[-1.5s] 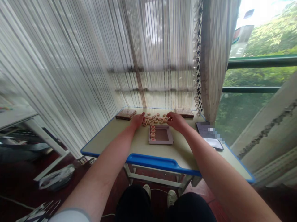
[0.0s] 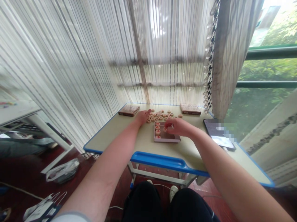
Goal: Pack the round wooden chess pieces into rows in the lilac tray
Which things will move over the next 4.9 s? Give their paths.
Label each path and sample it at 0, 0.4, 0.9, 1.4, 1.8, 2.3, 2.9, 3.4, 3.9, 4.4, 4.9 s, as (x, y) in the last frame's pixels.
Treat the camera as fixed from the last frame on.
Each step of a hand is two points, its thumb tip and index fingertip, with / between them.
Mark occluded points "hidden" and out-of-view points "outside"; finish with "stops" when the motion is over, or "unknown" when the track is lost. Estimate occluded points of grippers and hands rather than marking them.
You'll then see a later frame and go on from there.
round wooden chess piece: (165, 129) (164, 131) (165, 131) (158, 133) stops
left hand: (150, 110)/(150, 116) (151, 110)/(150, 116) (151, 110)/(149, 117) (152, 111)/(150, 117) (152, 112)/(149, 118) (152, 113)/(149, 111) (152, 114)/(150, 112) (152, 114)/(150, 112) (153, 115)/(152, 116) (156, 115)/(154, 116) (151, 115)/(155, 114)
right hand: (168, 130)/(165, 129) (164, 132)/(166, 129) (166, 131)/(167, 130) (160, 137)/(158, 135) (158, 137)/(158, 134) (159, 137)/(157, 135) (159, 137)/(157, 136) (159, 133)/(157, 132) (180, 117)/(176, 111) (173, 117)/(169, 116) (170, 117)/(168, 115)

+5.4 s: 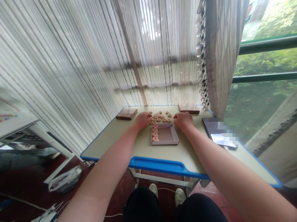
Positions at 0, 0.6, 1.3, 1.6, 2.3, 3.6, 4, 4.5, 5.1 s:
left hand: (149, 117)/(153, 117) (150, 121)/(151, 124) (149, 120)/(150, 122) (148, 120)/(149, 122) (149, 120)/(148, 122) (151, 114)/(149, 123) (152, 115)/(149, 123) (152, 118)/(148, 123) (151, 117)/(149, 116)
right hand: (176, 118)/(174, 118) (178, 119)/(177, 118) (180, 117)/(180, 116) (179, 118)/(178, 117) (176, 119)/(177, 118) (160, 130)/(160, 129) (160, 128)/(160, 127) (159, 129)/(160, 128) (177, 116)/(176, 115)

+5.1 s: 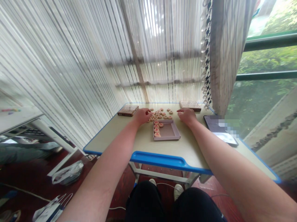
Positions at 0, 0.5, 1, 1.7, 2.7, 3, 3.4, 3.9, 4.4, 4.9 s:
right hand: (178, 113)/(177, 112) (174, 116)/(176, 116) (171, 114)/(172, 113) (174, 116)/(175, 116) (162, 121)/(162, 118) (167, 115)/(167, 114) (173, 113)/(174, 111) (174, 115)/(174, 115) (174, 114)/(174, 115) (173, 112)/(174, 114)

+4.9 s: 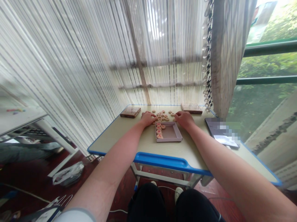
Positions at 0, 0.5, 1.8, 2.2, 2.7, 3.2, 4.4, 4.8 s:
round wooden chess piece: hidden hidden (165, 116) (165, 123) (163, 124) stops
left hand: (157, 119)/(156, 118) (158, 115)/(158, 112) (159, 111)/(160, 111) (153, 109)/(153, 111) (154, 111)/(153, 112) (155, 111)/(153, 112) (153, 114)/(154, 114) (152, 114)/(152, 113)
right hand: (175, 115)/(175, 117) (176, 112)/(176, 112) (165, 119)/(165, 117) (165, 126)/(165, 124) (163, 127)/(164, 123) (164, 129)/(162, 121) (164, 126)/(163, 124) (163, 126)/(163, 122)

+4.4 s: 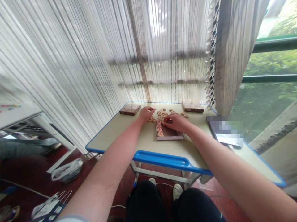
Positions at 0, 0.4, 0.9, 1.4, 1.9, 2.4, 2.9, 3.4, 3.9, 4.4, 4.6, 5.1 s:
round wooden chess piece: hidden hidden hidden hidden (156, 113) (165, 110) (171, 118) (166, 129) stops
left hand: (154, 111)/(154, 111) (152, 111)/(152, 110) (158, 110)/(153, 107) (157, 109)/(155, 113) (158, 114)/(156, 112) (165, 110)/(165, 109) (158, 106)/(160, 106) (154, 113)/(152, 112) (152, 113)/(149, 112) (150, 114)/(150, 112) (150, 114)/(151, 112) (153, 111)/(152, 108)
right hand: (164, 124)/(164, 121) (164, 123)/(164, 119) (175, 110)/(175, 111) (175, 111)/(175, 112) (174, 111)/(174, 112) (168, 114)/(167, 109) (170, 121)/(171, 119) (168, 131)/(166, 127) (168, 128)/(166, 127) (166, 128)/(165, 127) (166, 128)/(164, 127) (168, 120)/(167, 120)

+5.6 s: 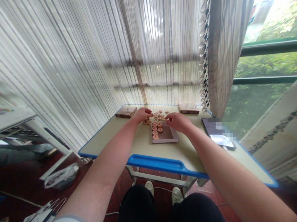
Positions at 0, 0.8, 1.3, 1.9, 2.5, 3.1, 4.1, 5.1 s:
round wooden chess piece: (151, 115) (162, 116) (160, 127) stops
round wooden chess piece: hidden hidden hidden hidden hidden hidden (170, 114) (163, 135)
left hand: (154, 116)/(152, 113) (160, 118)/(162, 113) (151, 110)/(150, 110) (152, 110)/(151, 110) (152, 114)/(152, 114) (161, 115)/(162, 117) (155, 117)/(156, 115) (150, 116)/(152, 114)
right hand: (167, 120)/(166, 120) (162, 120)/(160, 114) (161, 130)/(159, 125) (161, 130)/(159, 126) (160, 125)/(160, 122) (181, 118)/(179, 114) (171, 117)/(170, 114) (166, 135)/(163, 133)

